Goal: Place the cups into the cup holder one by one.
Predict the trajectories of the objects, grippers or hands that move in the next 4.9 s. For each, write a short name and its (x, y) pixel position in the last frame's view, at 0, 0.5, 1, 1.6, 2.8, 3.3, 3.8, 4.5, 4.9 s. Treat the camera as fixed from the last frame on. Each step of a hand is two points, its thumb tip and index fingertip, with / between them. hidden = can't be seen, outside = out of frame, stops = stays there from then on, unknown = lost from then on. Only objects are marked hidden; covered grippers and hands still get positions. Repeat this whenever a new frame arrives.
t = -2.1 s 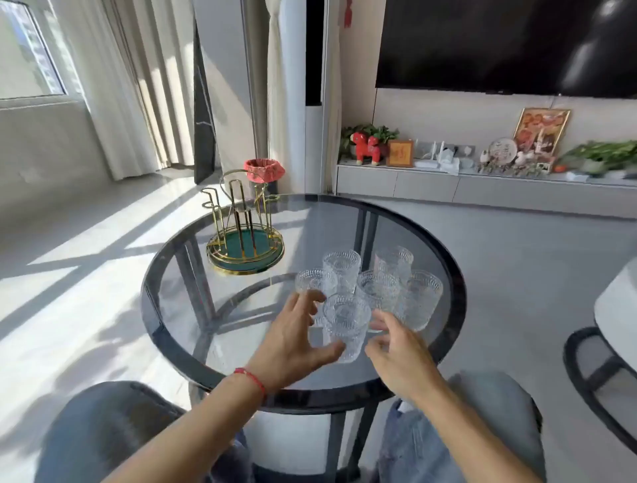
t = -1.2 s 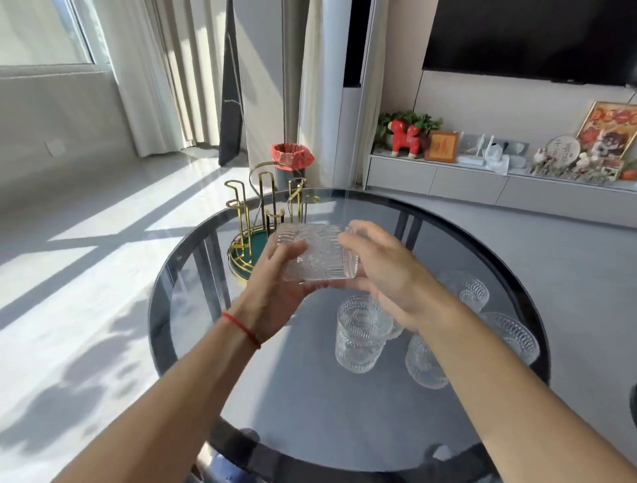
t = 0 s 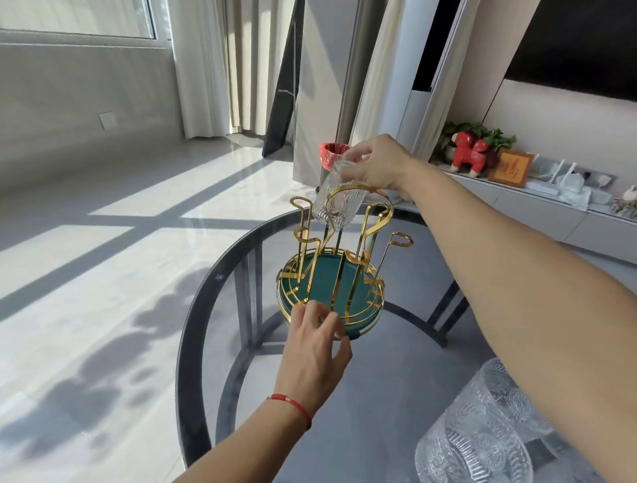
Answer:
clear ribbed glass cup: (339, 197) (335, 215) stops
clear ribbed glass cup: (472, 443) (472, 443) (472, 443) (474, 454) (473, 225) (402, 198) (381, 219) (370, 226) (370, 226)
left hand: (345, 337)/(340, 334) (345, 337)/(341, 332) (363, 350)/(368, 329) outside/(495, 386) (351, 348)/(341, 319) (344, 350)/(336, 317) (347, 351)/(336, 317) (342, 352)/(336, 317) (524, 449)/(499, 364)
right hand: (336, 177)/(342, 161) (336, 199)/(331, 188) (456, 264)/(439, 262) (549, 418)/(526, 408) (488, 211)/(522, 190) (403, 190)/(422, 165) (379, 222)/(378, 191) (461, 266)/(443, 256) outside

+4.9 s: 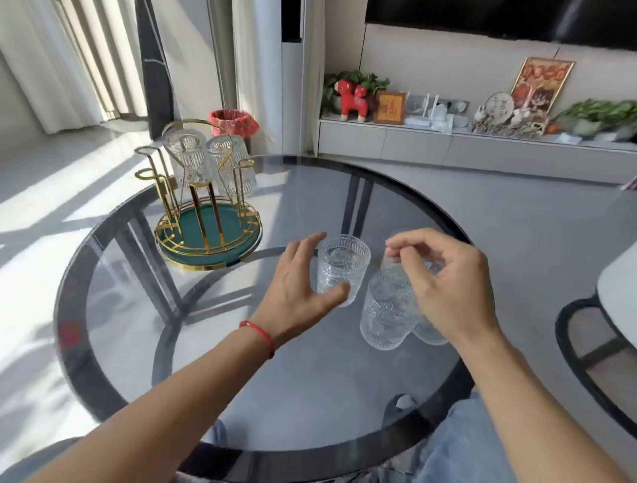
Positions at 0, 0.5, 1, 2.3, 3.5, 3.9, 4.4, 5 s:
clear ribbed glass cup: (341, 269) (330, 277) (258, 257) (131, 138) (150, 175) stops
clear ribbed glass cup: (389, 312) (389, 312) (389, 312) (389, 312) (389, 312) (389, 312) (357, 302) (257, 254)
left hand: (345, 286)/(326, 236) (346, 287)/(317, 236) (240, 241)/(235, 246) (207, 274)/(194, 233) (224, 273)/(230, 252) (383, 335)/(369, 273) (378, 315)/(347, 255) (235, 256)/(254, 237)
right hand: (407, 249)/(389, 249) (402, 256)/(384, 256) (262, 274)/(272, 249) (98, 127)/(118, 84) (247, 229)/(237, 219) (430, 297)/(418, 285) (434, 299)/(416, 288) (270, 247)/(279, 237)

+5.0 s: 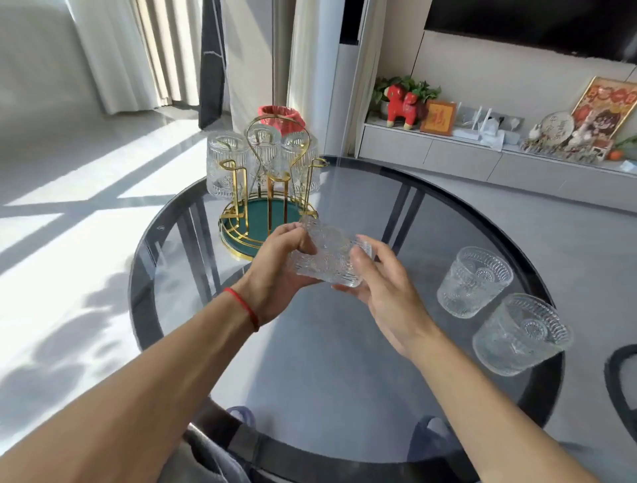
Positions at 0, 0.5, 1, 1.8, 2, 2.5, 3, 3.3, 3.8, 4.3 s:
clear ribbed glass cup: (330, 255) (349, 159) (320, 178) (317, 187) stops
clear ribbed glass cup: (520, 335) (520, 335) (520, 335) (520, 335) (520, 335) (527, 343) (379, 300) (351, 268) (255, 140) (237, 178)
left hand: (315, 255)/(328, 238) (301, 278)/(306, 245) (304, 275)/(305, 257) (346, 294)/(352, 259) (365, 315)/(372, 274) (420, 345)/(422, 312) (389, 285)/(364, 260) (337, 245)/(335, 237) (282, 282)/(285, 253) (283, 284)/(287, 259)
right hand: (348, 251)/(349, 241) (352, 143)/(377, 116) (310, 165)/(331, 137) (389, 293)/(387, 247) (485, 321)/(510, 276) (488, 330)/(534, 316) (374, 319)/(394, 266) (378, 265)/(374, 244) (257, 117)/(269, 80) (221, 162)/(244, 141)

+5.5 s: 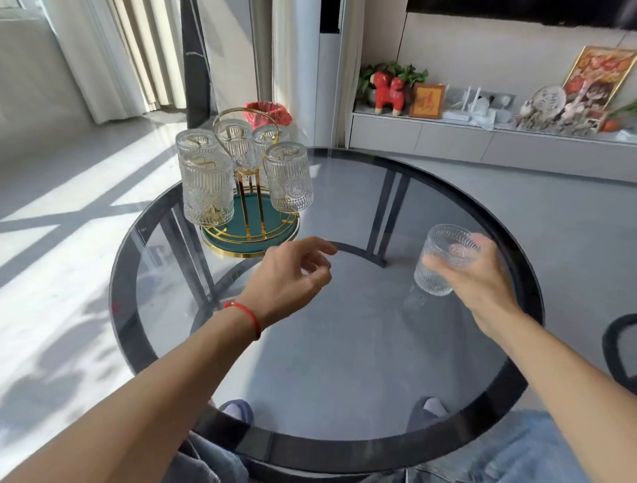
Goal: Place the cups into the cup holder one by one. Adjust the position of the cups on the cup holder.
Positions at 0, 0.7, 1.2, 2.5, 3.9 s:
clear ribbed glass cup: (446, 259) (340, 263) (296, 170) (248, 191) (251, 197)
left hand: (322, 269)/(335, 254) (353, 262)/(332, 228) (273, 261)/(268, 229) (284, 283)/(276, 258) (282, 284)/(277, 257)
right hand: (422, 261)/(461, 237) (341, 279)/(347, 244) (294, 166)/(319, 134) (223, 183)/(230, 147) (258, 204)/(242, 166)

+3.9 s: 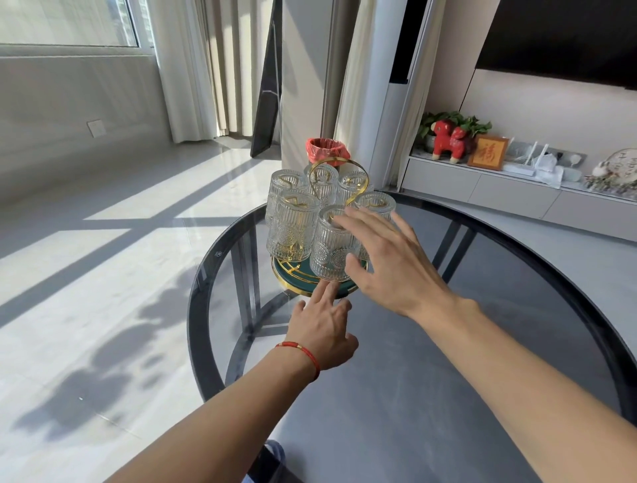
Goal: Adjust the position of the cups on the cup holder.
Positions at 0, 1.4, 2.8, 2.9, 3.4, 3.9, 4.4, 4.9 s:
left hand: (351, 333)/(346, 302) (352, 332)/(348, 304) (351, 319)/(344, 304) stops
right hand: (348, 253)/(337, 213) (407, 237)/(378, 192) (399, 182)/(365, 179) (399, 182)/(366, 178) (396, 186)/(354, 175) (338, 147)/(328, 161) (319, 128)/(315, 177) (320, 123)/(313, 172)

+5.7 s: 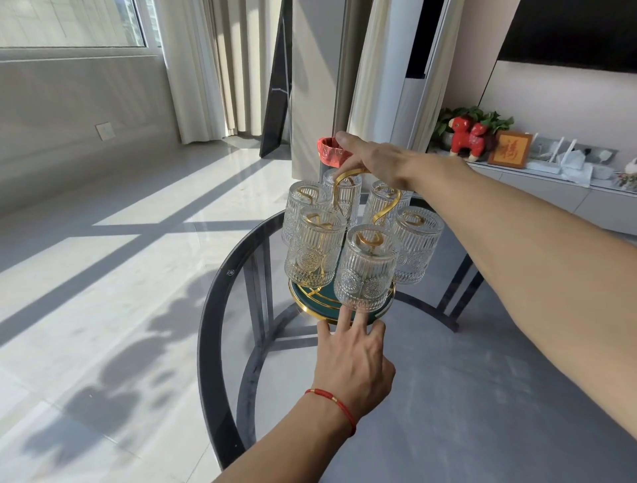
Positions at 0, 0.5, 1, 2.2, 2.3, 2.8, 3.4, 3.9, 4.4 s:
right hand: (338, 130)/(333, 181) (346, 120)/(332, 168) (316, 141)/(314, 195) (288, 154)/(302, 196) (289, 155)/(302, 194) (290, 154)/(302, 192) (336, 158)/(335, 179) (308, 258)/(307, 210) (304, 271)/(295, 216)

